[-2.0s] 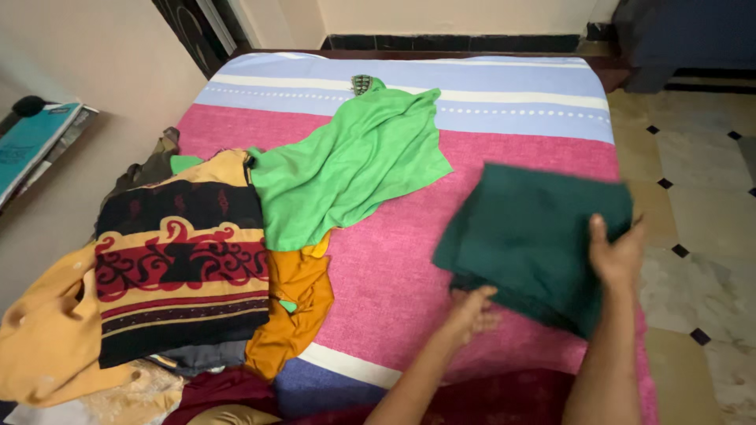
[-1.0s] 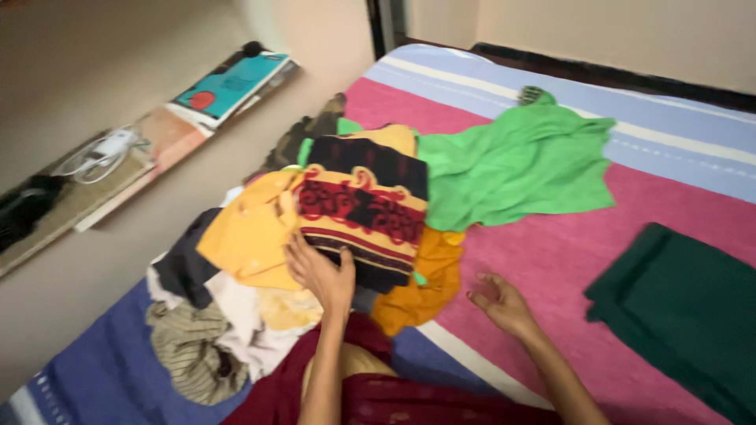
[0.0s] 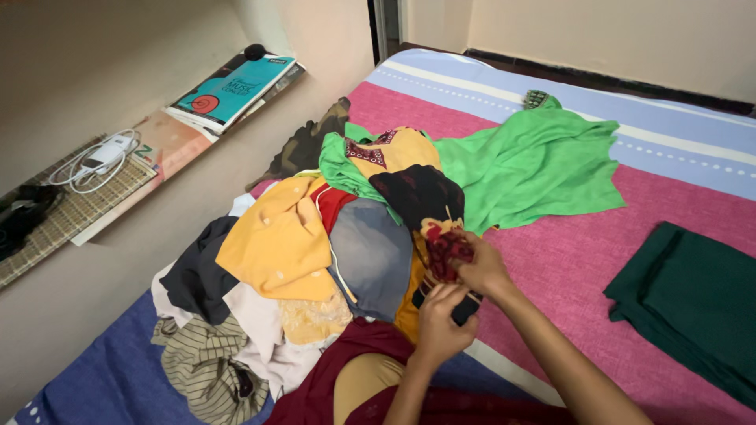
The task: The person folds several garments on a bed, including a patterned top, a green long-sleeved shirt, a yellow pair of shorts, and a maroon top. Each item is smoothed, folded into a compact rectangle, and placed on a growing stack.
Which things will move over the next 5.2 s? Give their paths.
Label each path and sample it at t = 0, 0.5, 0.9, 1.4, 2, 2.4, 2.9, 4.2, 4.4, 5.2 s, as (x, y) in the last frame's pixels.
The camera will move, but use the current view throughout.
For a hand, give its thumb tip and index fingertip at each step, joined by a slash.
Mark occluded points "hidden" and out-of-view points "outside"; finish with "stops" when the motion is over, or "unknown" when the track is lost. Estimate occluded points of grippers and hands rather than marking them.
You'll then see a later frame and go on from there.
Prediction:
yellow, black and red patterned top: (425, 207) (470, 238) (467, 255) (541, 281) (567, 321) (578, 334) (575, 309) (525, 303) (532, 306) (732, 323)
left hand: (471, 314)/(469, 291) (427, 268)/(425, 253) (467, 254)/(467, 246) (535, 261)/(540, 253) (521, 254)/(514, 242) (538, 263)/(531, 255) (520, 245)/(519, 233) (473, 309)/(464, 307) (484, 305)/(478, 305) (639, 387)/(635, 355)
right hand: (451, 261)/(452, 231) (543, 297)/(510, 269) (506, 338)/(497, 305) (623, 297)/(604, 284) (633, 330)/(624, 285) (629, 315)/(615, 287) (640, 285)/(630, 263) (555, 316)/(567, 321) (555, 313)/(564, 308) (726, 356)/outside

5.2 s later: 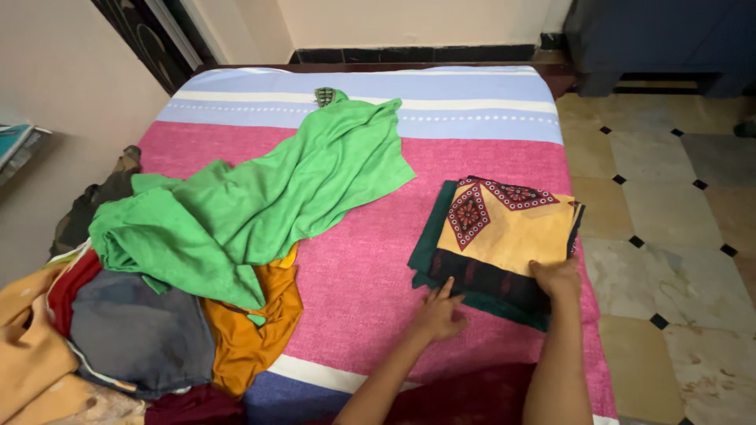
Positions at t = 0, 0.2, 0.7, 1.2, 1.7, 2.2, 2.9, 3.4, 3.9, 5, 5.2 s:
yellow, black and red patterned top: (508, 240) (510, 238) (509, 242) (529, 239) stops
bright green long-sleeved shirt: (272, 195) (272, 195) (272, 195) (272, 195) (256, 196) (248, 193) (248, 197) (250, 212) (258, 218) (355, 242) (366, 248)
left hand: (465, 325)/(461, 296) (457, 307)/(442, 273) (462, 294)/(437, 273) (410, 295)/(405, 278) (271, 298)/(228, 285) (247, 309)/(222, 287) (201, 310)/(218, 289) (204, 318)/(224, 294) (233, 295)/(220, 275) (281, 301)/(259, 288) (321, 306)/(279, 279)
right hand: (529, 264)/(579, 258) (533, 264)/(574, 275) (545, 263)/(572, 259) (533, 260)/(596, 246) (428, 270)/(448, 231) (263, 300)/(262, 265) (245, 279)/(250, 274) (240, 276)/(239, 283) (280, 298)/(288, 305) (363, 304)/(364, 291) (376, 285)/(386, 269)

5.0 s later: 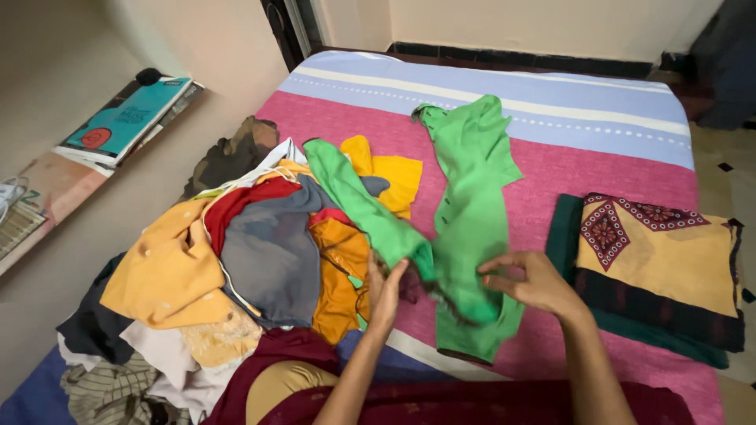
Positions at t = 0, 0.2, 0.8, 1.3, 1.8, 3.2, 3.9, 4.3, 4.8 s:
bright green long-sleeved shirt: (470, 224) (471, 234) (455, 219) (452, 230) (472, 211) (485, 213) (485, 213) (481, 219) (483, 223)
dark orange garment: (340, 277) (340, 277) (340, 277) (340, 277) (340, 277) (292, 239) (299, 236) (305, 249) (305, 249)
grey garment: (272, 257) (272, 257) (272, 257) (272, 257) (272, 257) (238, 191) (243, 211) stops
left hand: (403, 262)/(373, 248) (429, 277)/(392, 244) (487, 296)/(464, 254) (437, 282)/(431, 253) (430, 295)/(411, 261) (267, 234)/(269, 208) (352, 262)/(303, 235) (468, 272)/(422, 240) (466, 287)/(474, 277)
right hand: (490, 280)/(488, 269) (492, 267)/(499, 255) (477, 259)/(467, 249) (497, 249)/(487, 248) (505, 252)/(532, 217) (306, 263)/(312, 228) (393, 282)/(389, 274) (530, 258)/(525, 255) (549, 234)/(536, 237)

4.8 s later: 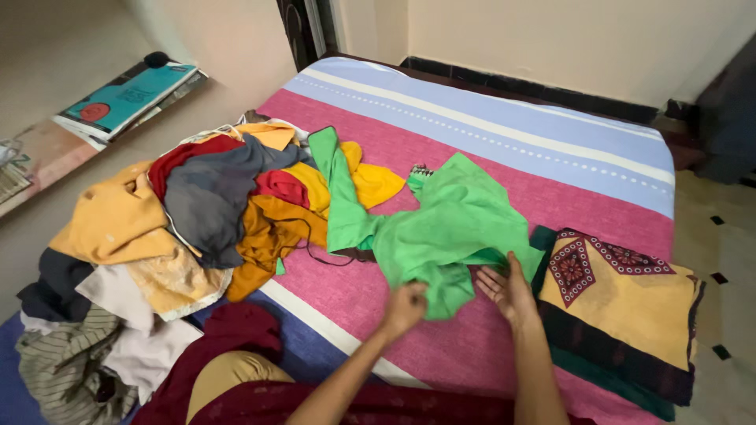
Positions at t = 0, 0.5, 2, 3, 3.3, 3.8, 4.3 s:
bright green long-sleeved shirt: (449, 236) (450, 239) (479, 256) (435, 287) (418, 270) (377, 258) (353, 269)
left hand: (422, 296)/(431, 288) (426, 300)/(430, 273) (324, 226)/(324, 212) (433, 299)/(432, 270) (418, 304)/(381, 257) (333, 239)/(334, 218) (302, 247)/(300, 240)
right hand: (511, 254)/(502, 257) (465, 261)/(464, 260) (648, 258)/(626, 250) (427, 284)/(432, 262) (433, 269)/(427, 266) (532, 273)/(514, 267) (386, 320)/(395, 293)

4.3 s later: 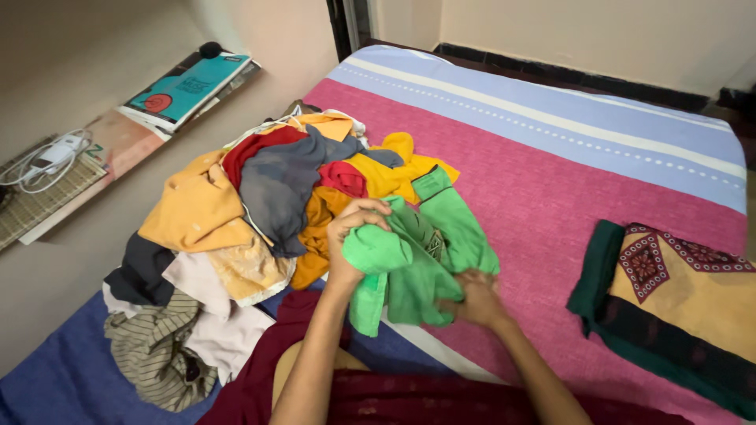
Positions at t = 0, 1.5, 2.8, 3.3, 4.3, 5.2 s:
bright green long-sleeved shirt: (416, 257) (452, 220) (463, 222) (469, 224) (468, 242) (513, 281)
left hand: (388, 236)/(386, 228) (374, 253)/(353, 230) (384, 301)/(371, 294) (403, 294)/(395, 262) (425, 297)/(430, 282) (484, 239)/(470, 224)
right hand: (444, 308)/(451, 281) (530, 241)/(562, 217) unknown

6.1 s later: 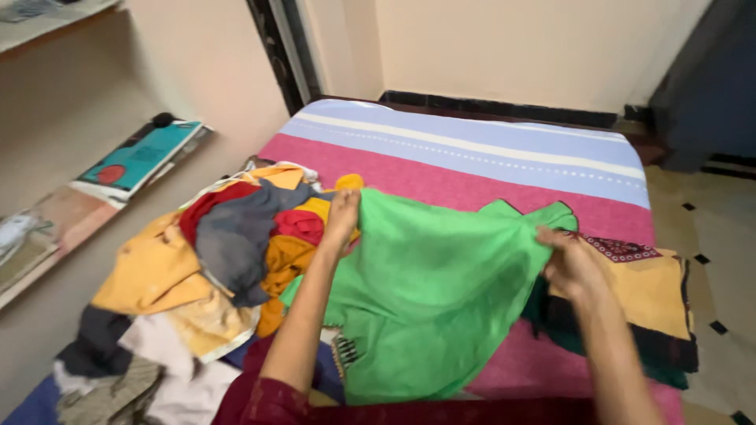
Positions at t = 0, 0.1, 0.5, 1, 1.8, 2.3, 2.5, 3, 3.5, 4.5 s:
bright green long-sleeved shirt: (431, 277) (420, 272) (438, 244) (437, 211) (422, 272) (431, 256) (431, 237) (415, 282) (460, 248) (468, 224)
left hand: (355, 193)/(362, 199) (336, 170)/(345, 175) (299, 184)/(331, 186) (244, 192)/(281, 176) (272, 170)/(264, 148) (263, 164)/(313, 181) (255, 149)/(276, 154) (226, 171)/(249, 167) (280, 213)/(289, 192) (288, 199)/(281, 161)
right hand: (541, 235)/(532, 226) (543, 204)/(537, 193) (529, 118)/(533, 87) (614, 55)/(608, 22) (577, 108)/(576, 80) (596, 112)/(605, 80) (625, 95)/(618, 67) (586, 118)/(574, 93) (614, 78)/(618, 0) (693, 48)/outside

